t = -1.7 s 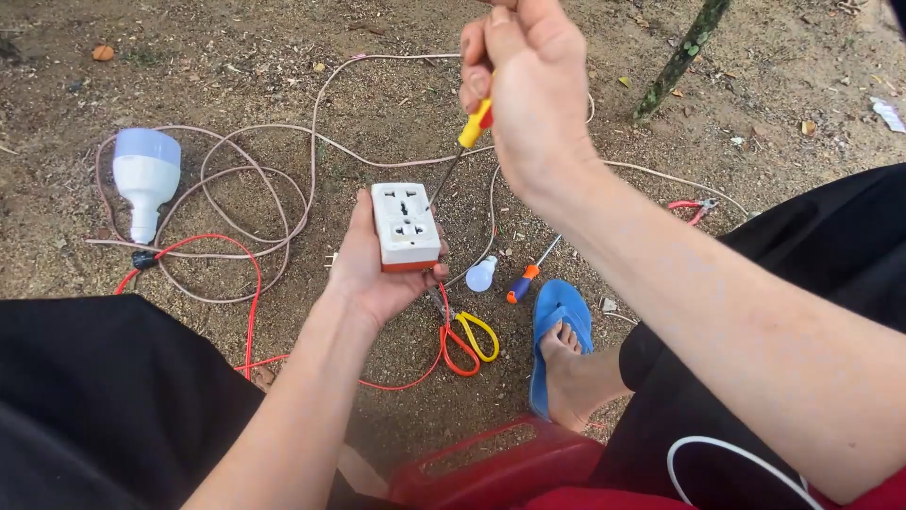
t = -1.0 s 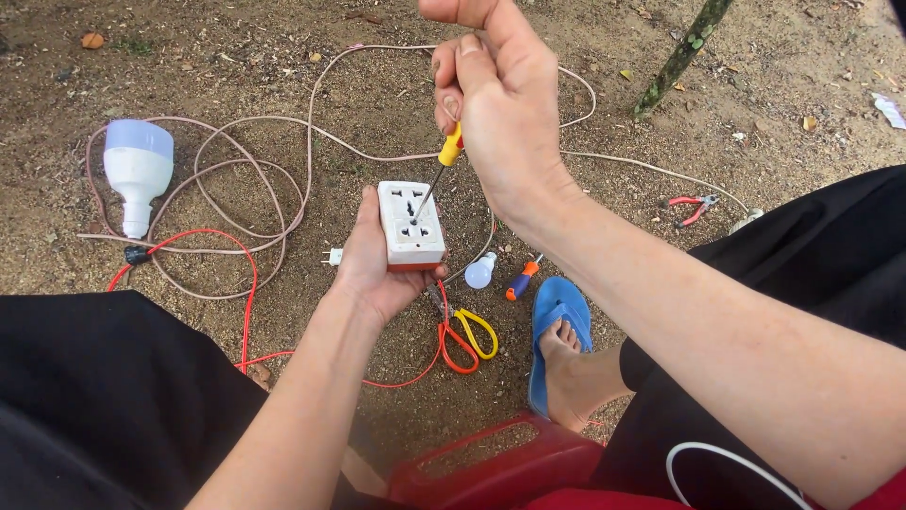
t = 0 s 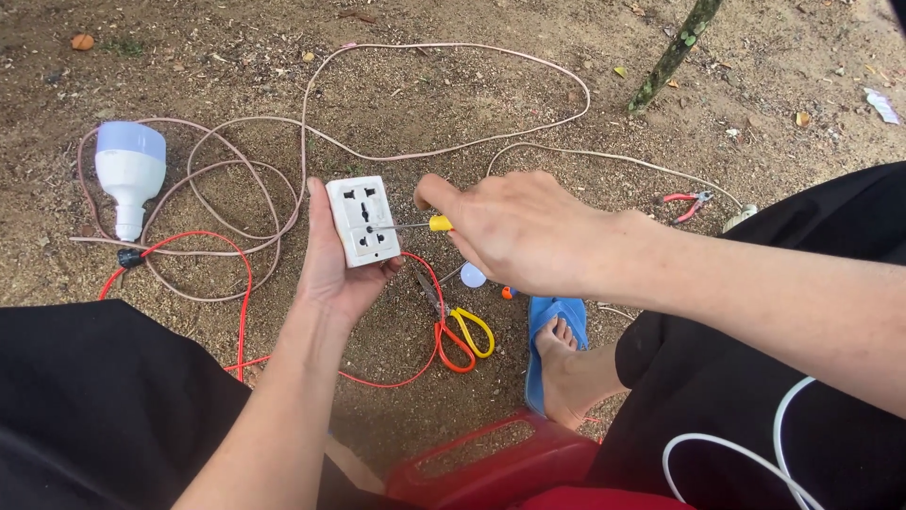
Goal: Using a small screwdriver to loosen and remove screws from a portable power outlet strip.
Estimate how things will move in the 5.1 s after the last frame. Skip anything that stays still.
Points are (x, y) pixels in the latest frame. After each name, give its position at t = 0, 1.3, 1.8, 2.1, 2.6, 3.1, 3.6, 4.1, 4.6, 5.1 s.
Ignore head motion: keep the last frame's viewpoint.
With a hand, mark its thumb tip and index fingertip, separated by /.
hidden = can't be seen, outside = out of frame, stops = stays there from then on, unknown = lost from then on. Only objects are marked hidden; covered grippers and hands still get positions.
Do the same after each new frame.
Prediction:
white and orange power outlet: (364, 221) (372, 232) (391, 236) (389, 253) (378, 226) (376, 235) (385, 258) (386, 256) (381, 271) (378, 247)
yellow and red screwdriver: (442, 222) (431, 227) (476, 251) (452, 232) (463, 254) (457, 227) (460, 247) (456, 277) (449, 262) (461, 269)
left hand: (308, 181)/(369, 186) (329, 179)/(374, 217) (366, 182)/(383, 223) (348, 199)/(396, 238) (332, 177)/(376, 216) (331, 193)/(379, 221) (350, 212)/(388, 251) (379, 209)/(375, 239) (350, 228)/(382, 262) (338, 196)/(382, 234)
right hand: (458, 232)/(433, 196) (438, 218)/(424, 211) (471, 244)/(463, 263) (456, 226)/(450, 220) (460, 241)/(458, 260) (459, 226)/(469, 239) (470, 258)/(461, 241) (450, 269)/(450, 285) (456, 260)/(456, 254) (454, 262)/(456, 276)

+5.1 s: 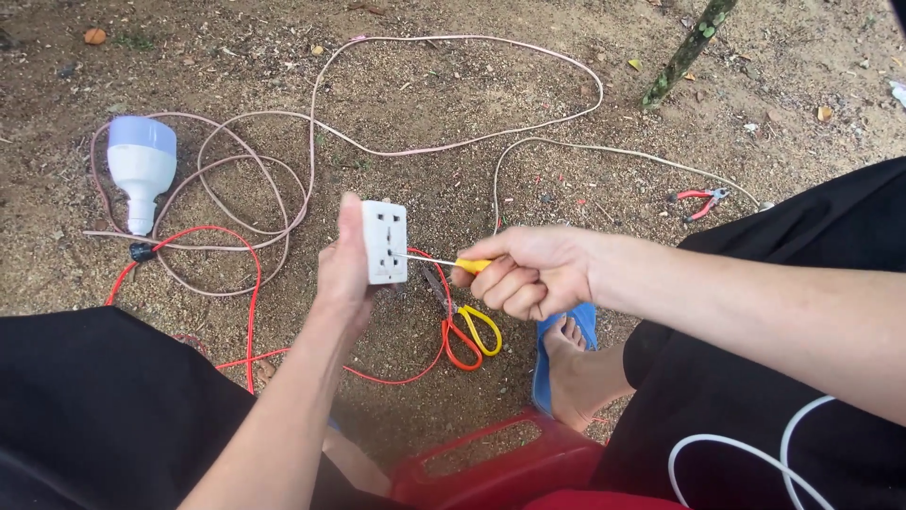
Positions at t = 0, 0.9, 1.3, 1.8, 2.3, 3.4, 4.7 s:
white and orange power outlet: (385, 242) (355, 241) (361, 245) (374, 248) (379, 249) (376, 242) (390, 234)
yellow and red screwdriver: (469, 265) (448, 228) (440, 243) (444, 240) (445, 248) (456, 238) (476, 271)
left hand: (345, 191)/(389, 229) (309, 200)/(381, 209) (320, 206)/(386, 216) (332, 211)/(394, 227) (340, 204)/(390, 230) (343, 191)/(375, 237) (363, 179)/(385, 219)
right hand: (461, 258)/(464, 272) (450, 238)/(425, 236) (444, 240)/(423, 240) (445, 240)/(428, 245) (444, 246)/(436, 249) (466, 240)/(456, 234) (464, 260)/(465, 276)

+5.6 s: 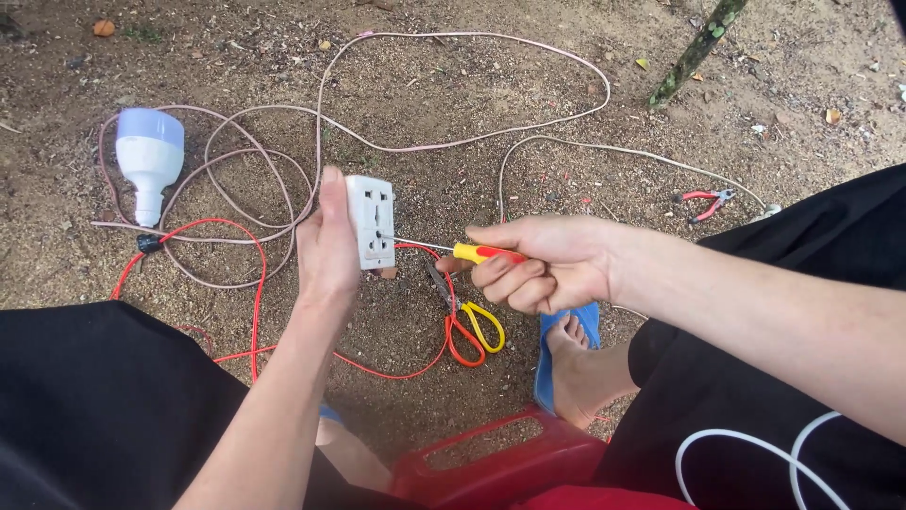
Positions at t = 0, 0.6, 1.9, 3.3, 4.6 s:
white and orange power outlet: (371, 222) (389, 247) (338, 218) (372, 234) (393, 261)
yellow and red screwdriver: (466, 252) (454, 258) (474, 202) (447, 222) (465, 249)
left hand: (328, 169)/(372, 208) (366, 193)/(386, 244) (286, 180)/(369, 182) (329, 194)/(373, 206) (364, 213)/(393, 253)
right hand: (467, 235)/(457, 259) (460, 256)/(470, 282) (451, 204)/(432, 218) (454, 231)/(438, 211) (475, 257)/(460, 246)

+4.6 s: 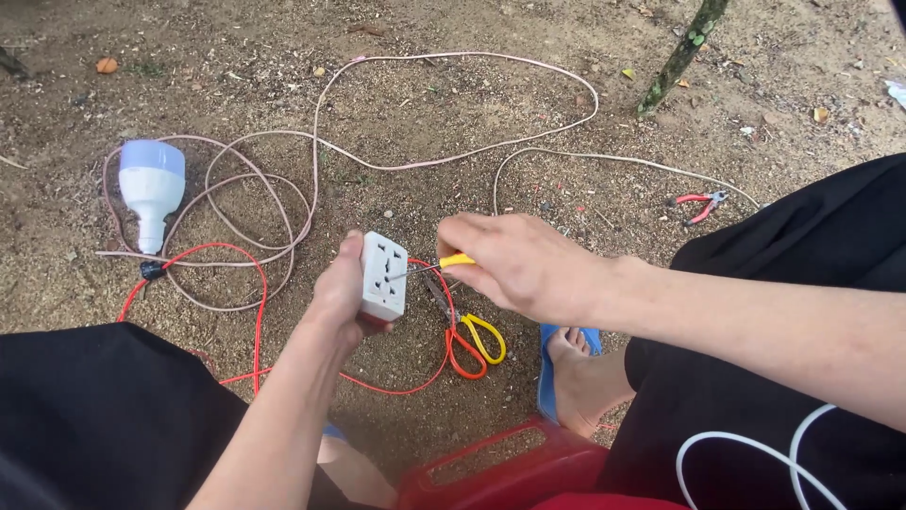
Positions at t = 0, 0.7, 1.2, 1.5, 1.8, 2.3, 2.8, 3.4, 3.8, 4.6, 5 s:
white and orange power outlet: (384, 275) (389, 276) (388, 314) (384, 299) (383, 274) (379, 285) (379, 232) (377, 269) (362, 243) (373, 262) (371, 263)
yellow and red screwdriver: (450, 261) (463, 306) (448, 300) (442, 312) (463, 292) (441, 266) (471, 276) (432, 274) (456, 269) (460, 274) (445, 259)
left hand: (353, 229)/(383, 267) (380, 246)/(382, 271) (379, 268)/(395, 309) (365, 253)/(370, 298) (378, 226)/(391, 262) (350, 237)/(387, 273) (352, 187)/(371, 220) (359, 217)/(377, 261) (318, 194)/(362, 227) (341, 214)/(372, 253) (336, 217)/(375, 253)
right hand: (460, 268)/(446, 258) (458, 305)/(458, 312) (449, 298)/(448, 293) (447, 304)/(450, 337) (454, 287)/(450, 304) (446, 258)/(434, 253) (465, 272)/(472, 279) (445, 259)/(452, 269) (458, 248)/(461, 272) (456, 258)/(463, 285) (464, 281)/(452, 250)

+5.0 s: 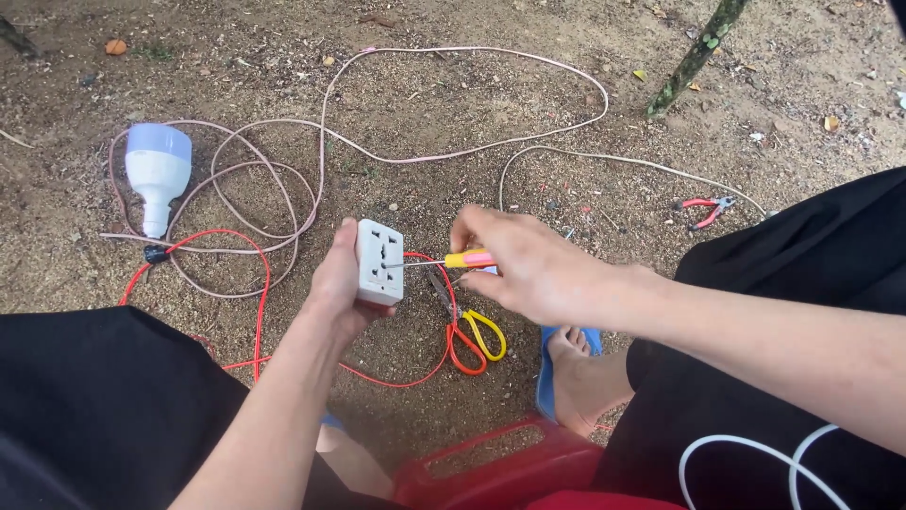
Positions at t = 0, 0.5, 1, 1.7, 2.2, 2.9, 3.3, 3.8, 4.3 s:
white and orange power outlet: (379, 262) (387, 270) (358, 246) (418, 230) (422, 227) (422, 214) (351, 217) stops
yellow and red screwdriver: (456, 261) (460, 287) (478, 230) (461, 236) (467, 229) (473, 213) (453, 224) (449, 227) (444, 228)
left hand: (346, 214)/(383, 252) (383, 214)/(376, 251) (310, 209)/(376, 217) (394, 189)/(410, 221) (409, 193)/(418, 216) (410, 209)/(416, 203) (316, 201)/(378, 196) stops
right hand: (474, 283)/(463, 252) (463, 270)/(457, 301) (484, 214)/(475, 239) (425, 252)/(447, 256) (435, 250)/(443, 255) (437, 235)/(454, 232) (462, 238)/(442, 225) (463, 241)/(437, 229) (454, 239)/(431, 227)

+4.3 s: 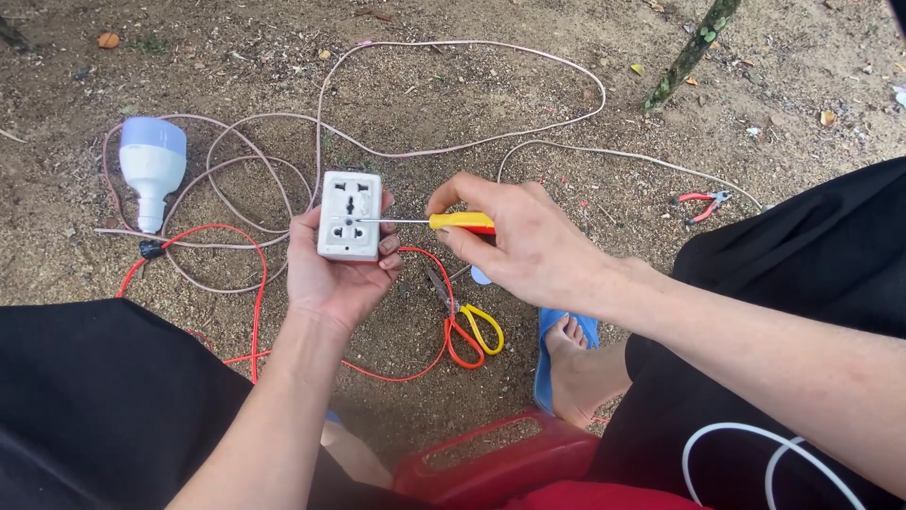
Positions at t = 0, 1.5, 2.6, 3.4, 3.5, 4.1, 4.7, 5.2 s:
white and orange power outlet: (350, 215) (368, 219) (388, 249) (388, 265) (383, 259) (393, 273) (387, 261) (383, 268)
yellow and red screwdriver: (442, 221) (453, 253) (467, 278) (469, 272) (458, 282) (451, 266) (465, 290) (451, 280)
left hand: (308, 198)/(380, 187) (347, 196)/(366, 218) (362, 210)/(383, 247) (358, 230)/(381, 266) (355, 221)/(377, 261) (365, 233)/(386, 270) (360, 225)/(376, 265) (356, 228)/(376, 266)
right hand: (452, 232)/(429, 220) (456, 234)/(448, 272) (470, 265)/(466, 296) (456, 267)/(468, 288) (455, 268)/(462, 303) (463, 254)/(453, 257) (460, 273)/(460, 293) (459, 280)/(462, 297)

